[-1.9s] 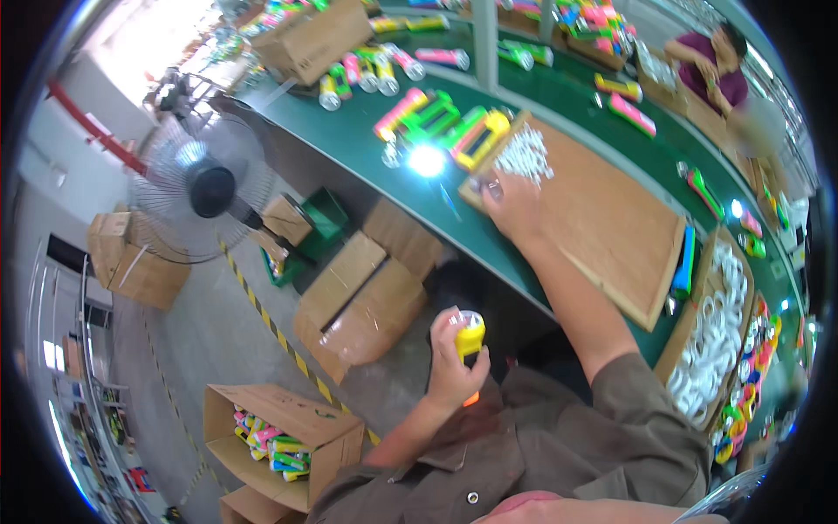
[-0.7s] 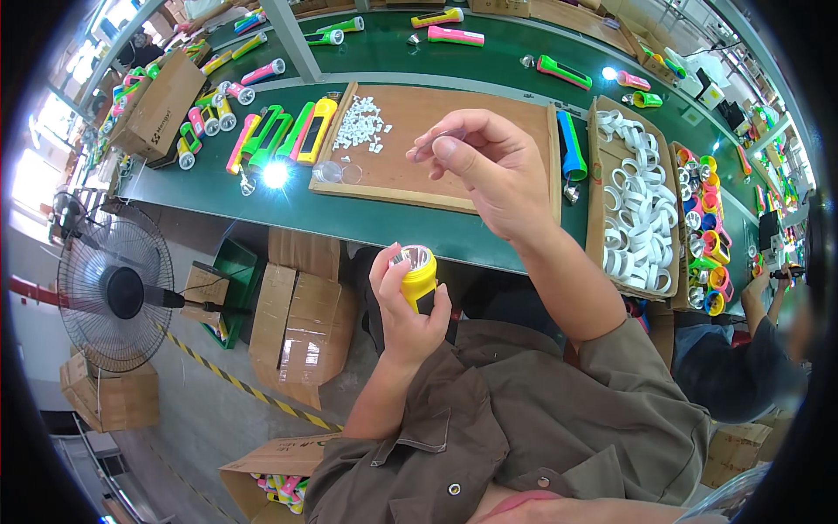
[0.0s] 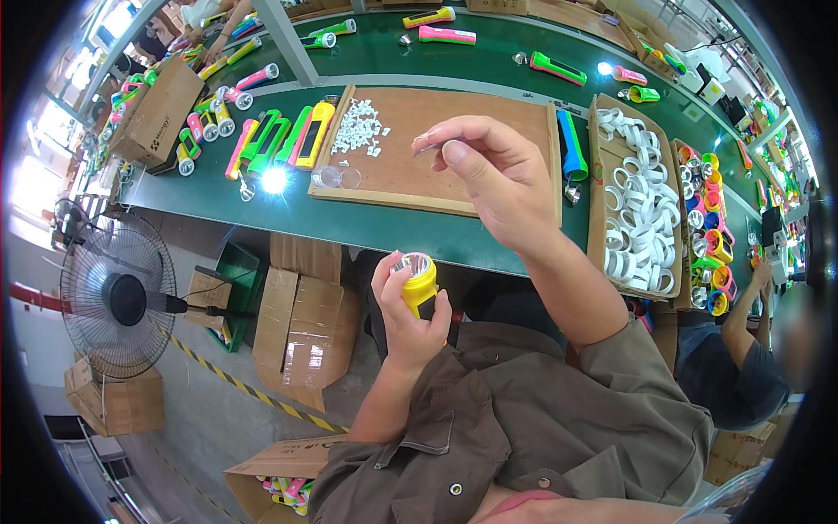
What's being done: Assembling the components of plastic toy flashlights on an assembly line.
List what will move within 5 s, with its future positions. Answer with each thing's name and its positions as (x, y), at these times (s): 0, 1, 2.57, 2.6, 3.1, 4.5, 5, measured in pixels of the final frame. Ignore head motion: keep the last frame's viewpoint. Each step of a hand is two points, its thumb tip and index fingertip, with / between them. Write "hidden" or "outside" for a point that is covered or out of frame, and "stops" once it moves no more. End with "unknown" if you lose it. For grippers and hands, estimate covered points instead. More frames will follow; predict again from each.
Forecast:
yellow flashlight: (420, 293) (425, 263) (492, 343) (492, 343) (475, 323) (429, 342) (430, 330)
clear round lens: (436, 145) (417, 225) hidden hidden (478, 296) (430, 325) (432, 310)
pink and green flashlight: (446, 35) (446, 35) (446, 35) (446, 35) (446, 35) (514, 131) (511, 134)
left hand: (436, 292)/(408, 268) (458, 254)/(395, 229) (508, 353)/(491, 316) (507, 353)/(490, 316) (490, 333)/(467, 293) (453, 355)/(410, 325) (445, 335)/(418, 312)
right hand: (448, 152)/(431, 137) (454, 239)/(420, 234) (502, 337)/(498, 319) (503, 338)/(498, 319) (496, 308)/(467, 287) (496, 172)/(510, 160) (612, 129)/(611, 128)

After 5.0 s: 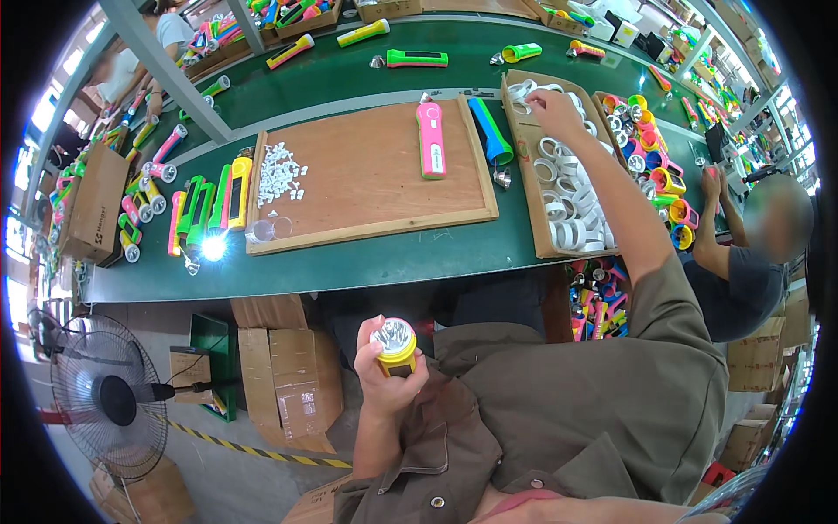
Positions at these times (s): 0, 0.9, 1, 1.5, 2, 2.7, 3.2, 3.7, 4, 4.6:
yellow flashlight: (397, 356) (457, 253) (445, 255) (438, 261) (432, 275) (450, 286) (452, 272) (466, 284) (454, 248) (459, 273)
clear round lens: (393, 337) (456, 225) hidden hidden hidden (462, 229) (461, 213) (461, 198) (460, 189) (466, 262)
white plastic ring: hidden (462, 199) (442, 215) (435, 237) (426, 209) (443, 265) (451, 231) (456, 206) (459, 194) (466, 262)
left hand: (414, 355)/(377, 344) (476, 260)/(446, 229) (470, 261)/(438, 237) (459, 258)/(413, 237) (466, 278)/(457, 234) (482, 298)/(470, 254) (470, 272)/(440, 226) (494, 278)/(471, 243) (484, 245)/(430, 188) (498, 271)/(474, 232)
right hand: (528, 103)/(527, 102) (470, 222)/(468, 192) (459, 231)/(443, 197) (430, 268)/(414, 225) (433, 258)/(411, 204) (520, 264)/(427, 236) (426, 237)/(366, 233) (427, 320)/(375, 272) (422, 129)/(359, 166) (467, 336)/(405, 226)

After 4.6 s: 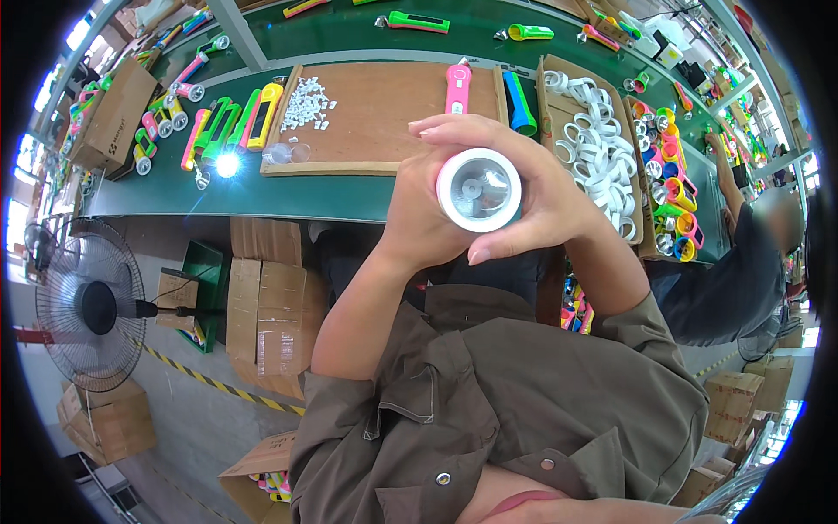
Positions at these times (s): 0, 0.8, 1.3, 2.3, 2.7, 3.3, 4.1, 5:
yellow flashlight: (471, 199) (493, 264) (450, 151) (456, 172) (449, 168) (461, 205) (449, 193) (453, 269)
clear round lens: (479, 190) (510, 229) (455, 132) (463, 164) (454, 160) (471, 200) (460, 187) (491, 251)
white plastic ring: (479, 190) (509, 234) (454, 133) (463, 164) (454, 160) (471, 200) (459, 187) (489, 252)
left hand: (507, 210)/(492, 168) (514, 222)/(494, 174) (487, 171)/(470, 140) (490, 177)/(473, 143) (479, 184)/(468, 142) (484, 239)/(487, 179) (468, 234)/(476, 166) (479, 301)/(481, 250)
right hand: (468, 261)/(430, 137) (484, 277)/(428, 238) (422, 167)/(419, 117) (503, 125)/(426, 118) (445, 144)/(414, 139) (455, 216)/(427, 201) (455, 180)/(409, 184) (461, 266)/(444, 259)

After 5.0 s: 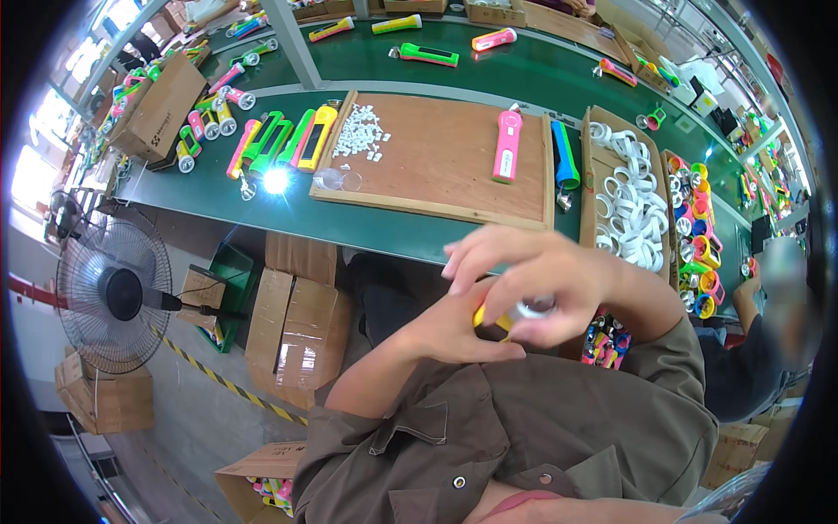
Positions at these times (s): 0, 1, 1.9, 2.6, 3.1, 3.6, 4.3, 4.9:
yellow flashlight: (498, 318) (400, 107) hidden hidden hidden hidden hidden hidden
pink and green flashlight: (428, 55) (428, 55) (417, 61) (520, 277) (499, 276) (503, 273) (485, 268) (472, 342)
left hand: (515, 348)/(522, 300) (376, 190)/(346, 161) (346, 250)/(327, 233) (538, 297)/(531, 251) (537, 288)/(495, 220) (527, 277)/(492, 257) (517, 281)/(493, 258) (489, 351)/(468, 317)
right hand: (510, 320)/(496, 312) (399, 51)/(399, 66) (409, 78)/(402, 40) (576, 247)/(590, 207) (492, 348)/(455, 220) (479, 316)/(491, 174) (502, 279)/(507, 262) (475, 325)/(476, 318)

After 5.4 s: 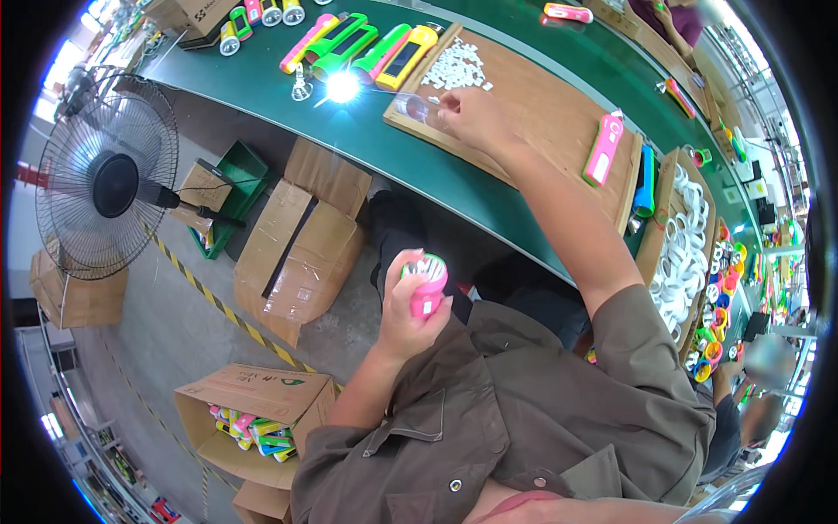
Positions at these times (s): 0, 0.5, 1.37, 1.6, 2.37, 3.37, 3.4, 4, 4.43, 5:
pink and green flashlight: (424, 291) (420, 295) (493, 310) (497, 309) (577, 234) (593, 251) (593, 251) (593, 242) (594, 248) (546, 316)
clear round lens: (439, 117) (465, 108) (657, 205) (661, 206) (648, 203) (626, 221) (625, 221) (631, 210) (630, 213) (571, 274)
left hand: (445, 301)/(423, 274) (439, 306)/(417, 277) (501, 320)/(506, 296) (505, 320)/(511, 297) (578, 246)/(606, 226) (601, 261)/(617, 216) (600, 262)/(618, 218) (590, 253)/(611, 201) (592, 262)/(616, 203) (550, 317)/(558, 277)
right hand: (441, 112)/(443, 103) (460, 109)/(466, 106) (646, 202)/(643, 190) (655, 209)/(653, 198) (647, 215)/(648, 203) (616, 254)/(628, 239) (616, 254)/(628, 239) (617, 243)/(632, 218) (612, 248)/(636, 225) (560, 303)/(572, 283)

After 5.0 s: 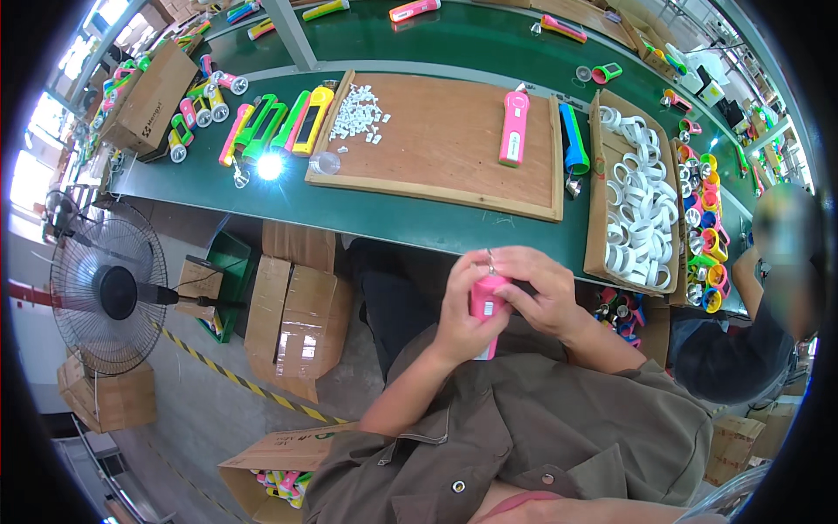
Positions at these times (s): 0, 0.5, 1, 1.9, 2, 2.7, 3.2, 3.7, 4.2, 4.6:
pink and green flashlight: (487, 308) (495, 336) (501, 338) (527, 282) (527, 280) (521, 278) (531, 282) (527, 276) (525, 281) (525, 274)
clear round lens: (491, 261) (501, 307) (507, 310) (545, 230) (547, 229) (620, 208) (610, 209) (542, 236) (540, 243) (537, 231)
left hand: (503, 307)/(483, 267) (506, 342)/(498, 308) (516, 351)/(503, 312) (541, 299)/(529, 220) (542, 300)/(528, 220) (534, 300)/(527, 241) (534, 298)/(540, 255) (545, 292)/(518, 236) (546, 287)/(524, 236) (543, 282)/(531, 224)
right hand: (495, 291)/(496, 268) (505, 323)/(509, 309) (507, 334)/(514, 317) (566, 250)/(553, 230) (567, 249)/(554, 230) (635, 212)/(630, 198) (628, 214)/(622, 203) (566, 263)/(555, 247) (557, 270)/(550, 255) (546, 263)/(537, 243)

